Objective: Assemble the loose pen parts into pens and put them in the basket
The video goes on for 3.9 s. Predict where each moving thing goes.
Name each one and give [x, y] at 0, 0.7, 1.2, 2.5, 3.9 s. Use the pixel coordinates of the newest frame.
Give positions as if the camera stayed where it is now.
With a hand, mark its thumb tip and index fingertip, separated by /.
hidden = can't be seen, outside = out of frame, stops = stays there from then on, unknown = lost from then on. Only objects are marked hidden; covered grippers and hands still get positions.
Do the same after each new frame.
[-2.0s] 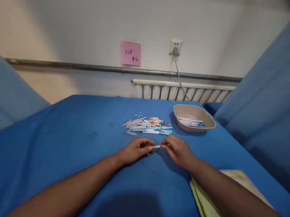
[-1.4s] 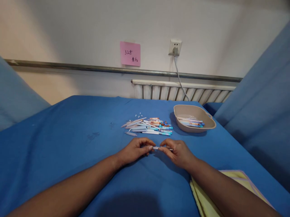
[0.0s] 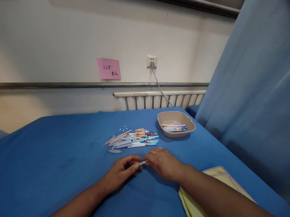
white and lavender pen: [143, 163] [175, 130] hidden hidden hidden
translucent grey pen front barrel: [115, 151] [115, 151] [115, 151] [120, 155] [122, 156]
thin white pen refill: hidden hidden hidden [137, 151] [140, 144]
left hand: [140, 164]/[144, 163] [105, 142]/[107, 143] [113, 153]/[117, 149] [124, 152]/[124, 149] [124, 153]/[121, 152]
right hand: [148, 163]/[146, 163] [180, 133]/[180, 135] [150, 146]/[148, 147] [148, 153]/[145, 154] [147, 145]/[149, 147]

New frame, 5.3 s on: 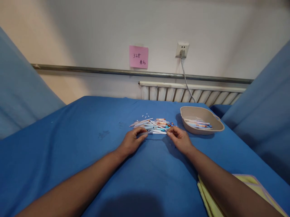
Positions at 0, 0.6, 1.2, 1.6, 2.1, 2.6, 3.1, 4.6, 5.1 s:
translucent grey pen front barrel: [142, 134] [145, 140] [145, 139] [147, 142] [147, 136] [147, 135] [146, 141] [149, 141] [150, 145]
thin white pen refill: [158, 133] [152, 141] [155, 139] [154, 142] [151, 130] [151, 129] [151, 131] [154, 139] hidden
left hand: [148, 136]/[148, 133] [152, 143]/[154, 140] [152, 141]/[149, 140] [153, 145]/[155, 144] [151, 137]/[150, 137] [151, 137]/[150, 135] [151, 136]/[153, 136] [153, 143]/[156, 141] [156, 147]/[158, 145]
right hand: [168, 133]/[168, 135] [160, 142]/[160, 145] [160, 140]/[162, 143] [158, 143]/[160, 146] [173, 138]/[175, 138] [171, 145]/[169, 144] [169, 139]/[170, 140] [166, 137]/[165, 137] [164, 142]/[161, 141]

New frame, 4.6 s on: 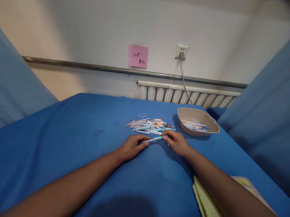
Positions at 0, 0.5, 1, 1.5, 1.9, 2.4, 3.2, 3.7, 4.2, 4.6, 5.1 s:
translucent grey pen front barrel: [145, 142] [146, 145] [145, 144] [146, 143] [145, 143] [145, 143] [146, 143] [146, 141] [143, 139] [141, 133] [140, 130]
thin white pen refill: [151, 140] hidden hidden hidden hidden hidden hidden hidden [152, 135] [148, 129] [146, 126]
light blue pen rear barrel: [160, 137] [158, 142] [157, 142] [157, 140] [157, 140] [157, 142] [155, 143] [159, 141] [165, 134] [168, 136] [170, 139]
left hand: [149, 144]/[153, 142] [152, 148]/[154, 146] [151, 145]/[153, 146] [151, 145]/[152, 144] [151, 145]/[152, 143] [150, 146]/[152, 145] [150, 145]/[153, 144] [150, 144]/[152, 139] [148, 139]/[148, 139] [145, 133]/[143, 133] [143, 132]/[142, 132]
right hand: [163, 138]/[161, 138] [161, 143]/[158, 142] [160, 142]/[158, 141] [161, 142]/[160, 140] [162, 141]/[161, 140] [160, 143]/[159, 143] [160, 142]/[162, 147] [160, 143]/[160, 143] [168, 135]/[168, 137] [171, 136]/[172, 139] [176, 130]/[172, 128]

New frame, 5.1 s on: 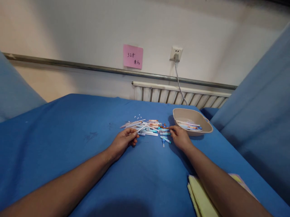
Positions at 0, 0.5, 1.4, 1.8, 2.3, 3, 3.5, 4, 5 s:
translucent grey pen front barrel: [135, 133] [136, 132] [135, 135] [138, 139] [139, 141] [140, 143] stops
thin white pen refill: [141, 128] [142, 128] [141, 127] [147, 135] [148, 139] hidden hidden hidden hidden
pink patterned pen rear barrel: hidden hidden [165, 133] [164, 133] [159, 136] [155, 141] [156, 142] stops
left hand: [138, 134]/[137, 134] [139, 134]/[137, 134] [138, 135]/[138, 134] [143, 139]/[142, 137] [144, 143]/[145, 141] [146, 144]/[148, 144] [146, 145]/[148, 145] [145, 146]/[147, 145] [147, 147]/[147, 146]
right hand: [171, 131]/[167, 129] [170, 133]/[166, 131] [166, 135]/[167, 134] [164, 134]/[161, 133] [162, 137]/[159, 137] [158, 141]/[157, 142] [157, 145]/[157, 142] [156, 145]/[156, 144] [155, 146]/[156, 140]

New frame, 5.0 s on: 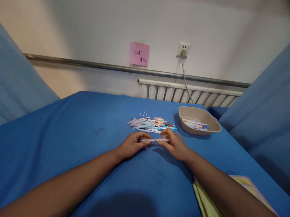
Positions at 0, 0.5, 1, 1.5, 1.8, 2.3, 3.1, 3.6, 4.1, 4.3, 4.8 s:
translucent grey pen front barrel: [145, 140] [146, 140] [146, 141] [151, 142] [148, 148] [145, 154] hidden hidden hidden hidden hidden
pink patterned pen rear barrel: [161, 140] [160, 140] [161, 140] [162, 137] [160, 135] [160, 140] [200, 117] hidden hidden hidden hidden
left hand: [152, 143]/[152, 142] [151, 143]/[152, 142] [150, 144]/[153, 143] [152, 144]/[154, 146] [153, 144]/[155, 145] [155, 146]/[156, 147] [195, 117]/[194, 116] [192, 112]/[191, 111] [137, 131]/[138, 130] [138, 135]/[143, 132] [143, 133]/[145, 131]
right hand: [160, 142]/[161, 137] [160, 142]/[161, 141] [159, 143]/[160, 141] [159, 139]/[160, 140] [161, 135]/[162, 138] [163, 132]/[163, 135] [161, 134]/[157, 130] [165, 130]/[162, 130] [169, 125]/[170, 128] [178, 119]/[176, 121] [164, 129]/[162, 128]

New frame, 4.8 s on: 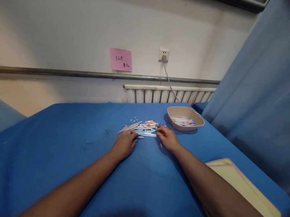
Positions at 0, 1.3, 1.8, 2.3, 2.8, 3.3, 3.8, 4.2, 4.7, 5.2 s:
translucent grey pen front barrel: hidden [131, 137] [134, 143] [134, 144] [134, 141] [136, 144] [138, 147] [139, 155] [145, 146] [151, 141]
thin white pen refill: hidden hidden [147, 140] [150, 138] [152, 133] [152, 135] [148, 141] [146, 147] hidden hidden
left hand: [137, 141]/[140, 138] [134, 139]/[135, 136] [136, 140]/[135, 137] [136, 141]/[135, 139] [138, 142]/[137, 140] [139, 144]/[141, 143] [142, 148]/[143, 147] [144, 150]/[145, 155] [153, 151]/[149, 149] [154, 145]/[153, 146]
right hand: [157, 133]/[155, 132] [151, 141]/[151, 137] [153, 140]/[154, 139] [155, 139]/[156, 138] [159, 129]/[158, 132] [159, 129]/[157, 132] [152, 135]/[152, 139] [145, 144]/[144, 150] [169, 120]/[167, 126] [168, 121]/[166, 127]

